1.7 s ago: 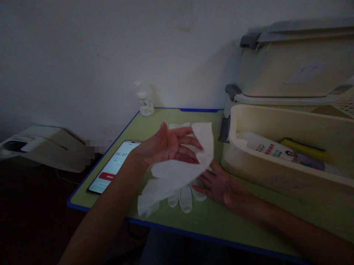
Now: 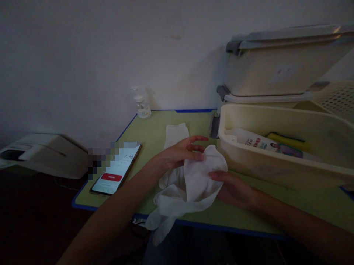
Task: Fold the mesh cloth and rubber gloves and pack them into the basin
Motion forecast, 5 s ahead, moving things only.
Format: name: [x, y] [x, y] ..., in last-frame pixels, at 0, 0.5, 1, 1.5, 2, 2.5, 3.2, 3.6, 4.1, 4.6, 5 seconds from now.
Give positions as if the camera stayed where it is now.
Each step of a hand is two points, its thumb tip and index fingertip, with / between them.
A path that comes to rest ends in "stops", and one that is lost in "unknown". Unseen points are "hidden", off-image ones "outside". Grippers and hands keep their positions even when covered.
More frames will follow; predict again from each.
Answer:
white rubber glove: [188, 195] [181, 178] [182, 169] [180, 158] [180, 157] [180, 157] [180, 156] [182, 158] [181, 157] stops
left hand: [206, 158]/[209, 139] [192, 121]/[189, 81] [182, 127]/[178, 115] [173, 123]/[169, 113] [172, 123]/[169, 115] [173, 123]/[175, 117] [177, 123]/[181, 119] [181, 131]/[184, 133] [185, 133]/[185, 128] [177, 124]/[179, 123] [178, 124]/[179, 126]
right hand: [205, 174]/[191, 164] [198, 189]/[191, 183] unknown

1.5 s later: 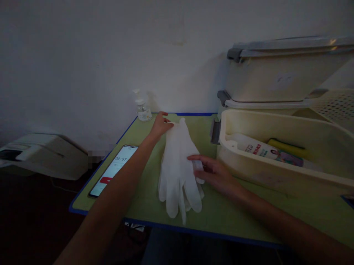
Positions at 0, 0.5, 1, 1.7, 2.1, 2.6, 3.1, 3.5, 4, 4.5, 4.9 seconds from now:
left hand: [173, 127]/[170, 117] [172, 127]/[169, 119] [174, 128]/[176, 121] [178, 128]/[181, 123] [181, 136]/[184, 137] [185, 138]/[185, 132] [177, 129]/[179, 128] [178, 129]/[179, 130] [178, 130]/[178, 131] [178, 130]/[182, 126] [176, 128]/[179, 126]
right hand: [192, 175]/[185, 163] [192, 172]/[186, 162] [193, 173]/[186, 161] [193, 175]/[186, 163] [193, 174]/[186, 164] [198, 176]/[191, 174] [191, 190]/[182, 189] [188, 193]/[184, 194] [185, 199]/[181, 197] stops

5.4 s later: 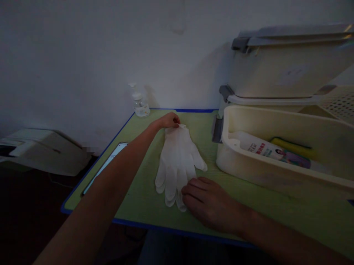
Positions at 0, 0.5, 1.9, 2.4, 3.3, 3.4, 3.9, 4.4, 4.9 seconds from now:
left hand: [177, 126]/[179, 126] [177, 126]/[179, 126] [176, 127]/[179, 127] [176, 127]/[180, 128] [177, 134]/[181, 130] [177, 135]/[180, 129] [183, 135]/[182, 130] stops
right hand: [183, 199]/[186, 203] [183, 209]/[188, 212] [163, 192]/[164, 193] [162, 192]/[161, 190] [162, 190]/[162, 189] [163, 191]/[162, 190] [162, 192]/[161, 193] [166, 186]/[162, 190] [170, 202]/[170, 208]

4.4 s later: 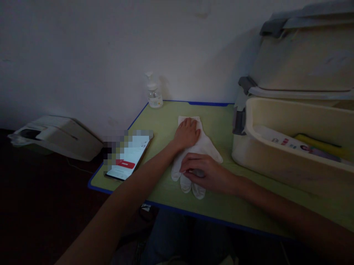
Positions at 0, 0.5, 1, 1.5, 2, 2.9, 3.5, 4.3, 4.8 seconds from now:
right hand: [183, 174]/[179, 177] [186, 188]/[186, 194] [188, 196]/[187, 194] [185, 193]/[188, 200] [183, 179]/[183, 182] [175, 178]/[176, 178] [174, 180]/[176, 183] [173, 180]/[175, 183] [172, 181]/[173, 182]

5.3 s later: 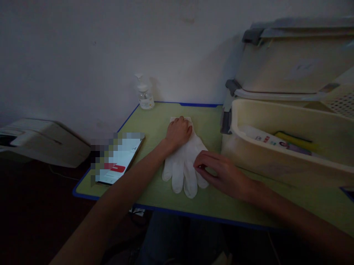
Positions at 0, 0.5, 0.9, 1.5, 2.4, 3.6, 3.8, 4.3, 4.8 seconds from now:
left hand: [191, 125]/[187, 126] [196, 131]/[188, 122] [197, 132]/[189, 122] unknown
right hand: [196, 167]/[195, 173] [192, 195]/[195, 193] [190, 190]/[192, 197] [189, 191]/[191, 196] [202, 182]/[200, 183] [200, 182]/[203, 184] [203, 182]/[204, 184] stops

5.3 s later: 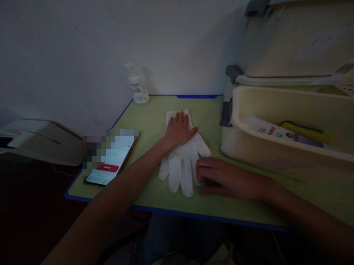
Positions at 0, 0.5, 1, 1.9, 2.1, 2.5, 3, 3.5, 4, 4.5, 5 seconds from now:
right hand: [199, 192]/[204, 186] [198, 182]/[202, 186] [199, 189]/[205, 193] [201, 179]/[203, 186] [202, 181]/[207, 188] [201, 182]/[205, 187] [200, 186]/[206, 188] [201, 184]/[204, 191] [201, 187]/[206, 196] [205, 162]/[204, 166] [214, 158]/[206, 158]

